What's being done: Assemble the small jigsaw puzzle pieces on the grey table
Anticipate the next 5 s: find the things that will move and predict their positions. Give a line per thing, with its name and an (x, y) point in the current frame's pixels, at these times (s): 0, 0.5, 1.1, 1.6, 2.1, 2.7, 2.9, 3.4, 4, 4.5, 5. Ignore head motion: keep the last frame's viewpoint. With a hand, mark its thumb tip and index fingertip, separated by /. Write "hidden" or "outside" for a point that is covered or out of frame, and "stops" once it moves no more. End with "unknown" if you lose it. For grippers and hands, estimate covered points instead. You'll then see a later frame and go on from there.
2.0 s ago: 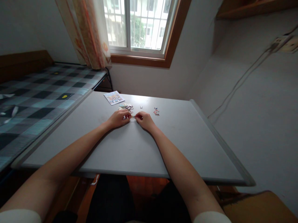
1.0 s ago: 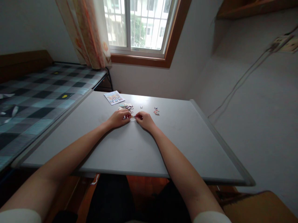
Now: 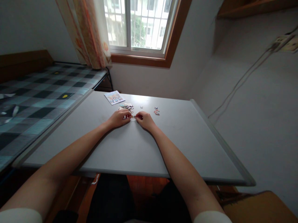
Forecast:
small orange-toned jigsaw piece: (133, 116) (133, 116) (134, 117) (133, 117) (133, 116) (133, 116) (133, 116) (133, 115) (151, 111) (155, 117) (157, 116)
left hand: (130, 118)/(130, 119) (130, 118)/(130, 119) (130, 118)/(130, 119) (130, 118)/(130, 118) (130, 117)/(130, 118) (131, 117)/(131, 118) (131, 117)/(130, 118) (131, 116)/(131, 117) (131, 117)/(131, 118) (131, 117)/(131, 118) (126, 114)/(127, 109)
right hand: (137, 118)/(135, 118) (137, 118)/(135, 118) (137, 118)/(135, 118) (137, 118)/(135, 118) (137, 119)/(136, 118) (136, 117)/(135, 118) (136, 117)/(135, 118) (135, 117)/(135, 118) (154, 111)/(153, 112) (159, 117)/(157, 116) (155, 114)/(155, 115)

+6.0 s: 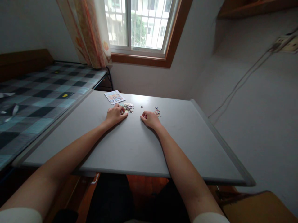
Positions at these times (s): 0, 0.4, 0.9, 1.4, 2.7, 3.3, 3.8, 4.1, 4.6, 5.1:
left hand: (127, 113)/(124, 112) (130, 114)/(128, 113) (133, 120)/(133, 117) (133, 118)/(130, 117) stops
right hand: (141, 117)/(142, 118) (140, 117)/(142, 118) (135, 117)/(135, 119) stops

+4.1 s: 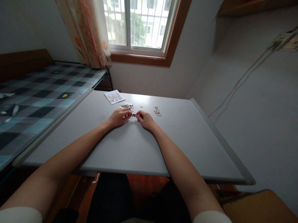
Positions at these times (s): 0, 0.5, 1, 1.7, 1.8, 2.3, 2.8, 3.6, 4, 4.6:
right hand: (136, 116)/(135, 117) (136, 117)/(135, 117) (136, 118)/(135, 117) (136, 118)/(135, 118) (136, 118)/(135, 118) (136, 118)/(135, 118) (136, 118)/(135, 118) (137, 117)/(135, 117) (137, 116)/(134, 117) (136, 117)/(137, 110)

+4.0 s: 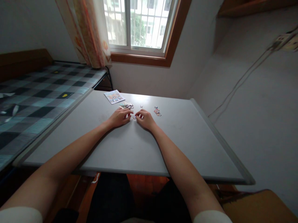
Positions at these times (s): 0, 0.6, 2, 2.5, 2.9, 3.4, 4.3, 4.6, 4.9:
small blue jigsaw piece: (135, 118) hidden (141, 109) stops
left hand: (130, 117)/(133, 115) (130, 117)/(132, 117) (125, 113)/(123, 110) (125, 113)/(123, 110) (124, 114)/(123, 111) (124, 114)/(123, 110) (131, 118)/(131, 114) (131, 118)/(131, 113) (131, 117)/(129, 116)
right hand: (137, 116)/(134, 117) (136, 117)/(137, 110) (137, 116)/(135, 117) (137, 116)/(135, 117) (137, 116)/(135, 117) (137, 116)/(135, 117) (134, 115)/(132, 116) (134, 115)/(133, 117) (135, 114)/(134, 117)

